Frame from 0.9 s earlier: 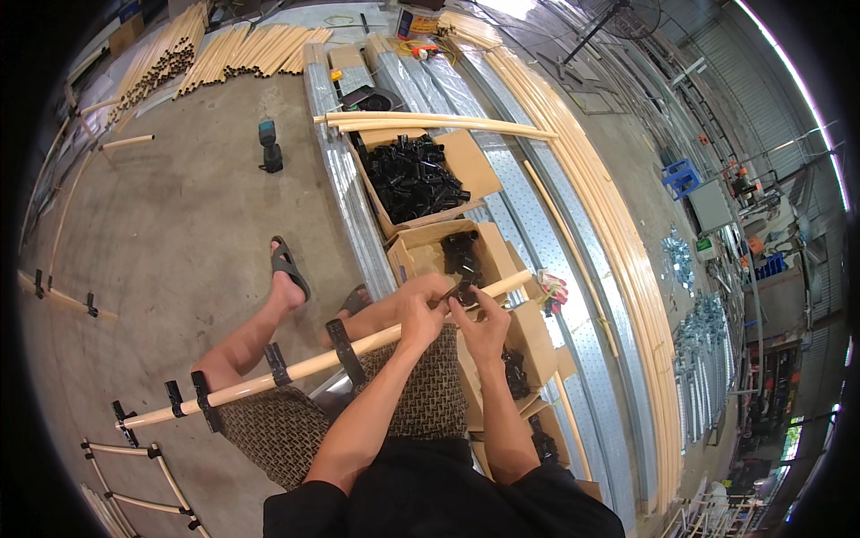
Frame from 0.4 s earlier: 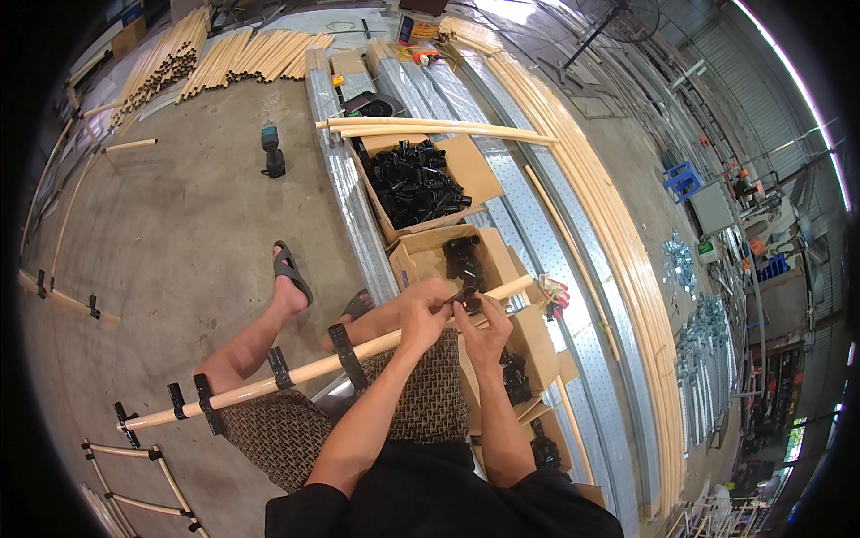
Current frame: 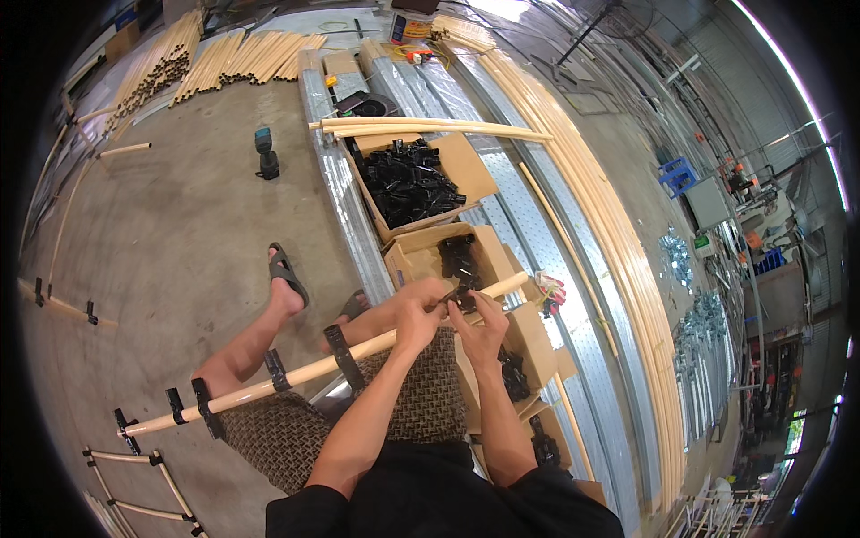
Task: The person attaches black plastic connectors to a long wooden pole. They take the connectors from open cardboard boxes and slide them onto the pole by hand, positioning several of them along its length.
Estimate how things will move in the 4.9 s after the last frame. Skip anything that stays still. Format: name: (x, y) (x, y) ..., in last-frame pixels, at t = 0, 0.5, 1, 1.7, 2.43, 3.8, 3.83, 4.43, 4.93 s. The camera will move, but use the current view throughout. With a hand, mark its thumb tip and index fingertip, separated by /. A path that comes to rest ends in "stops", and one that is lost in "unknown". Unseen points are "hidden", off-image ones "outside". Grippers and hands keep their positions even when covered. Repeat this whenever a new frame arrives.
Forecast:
black plastic connector: (460, 295) (544, 273) (534, 263) (486, 282) (452, 291) (444, 291) stops
left hand: (445, 303)/(442, 305) (450, 321)/(446, 306) (446, 319)/(445, 305) (444, 318)/(443, 299) (440, 319)/(436, 305) (435, 323)/(430, 313) (435, 324)/(429, 313) (440, 316)/(436, 307) (449, 299)/(446, 298)
right hand: (455, 305)/(471, 292) (540, 272)/(548, 269) (528, 266)/(536, 264) (479, 283)/(492, 280) (444, 295)/(457, 290) (436, 296)/(457, 298) (436, 296)/(457, 298) (434, 292)/(457, 292) (455, 272)/(469, 292)

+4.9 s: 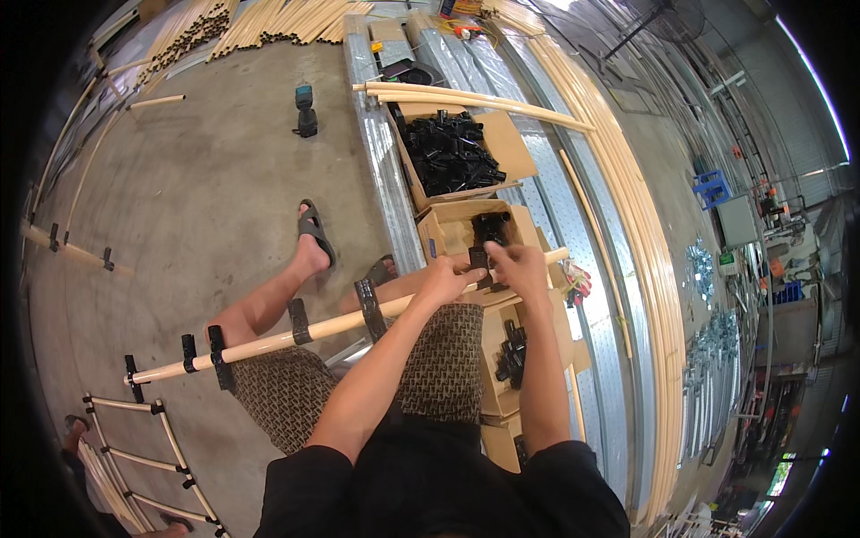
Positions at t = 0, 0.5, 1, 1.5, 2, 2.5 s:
left hand: (484, 273)/(480, 271) (488, 270)/(475, 275) (487, 266)/(473, 284) (484, 262)/(467, 280) (483, 262)/(465, 276) (478, 253)/(462, 268)
right hand: (494, 246)/(504, 268) (544, 245)/(531, 256) (534, 246)/(531, 262) (537, 248)/(534, 265) (534, 247)/(530, 262) (504, 277)/(508, 277)

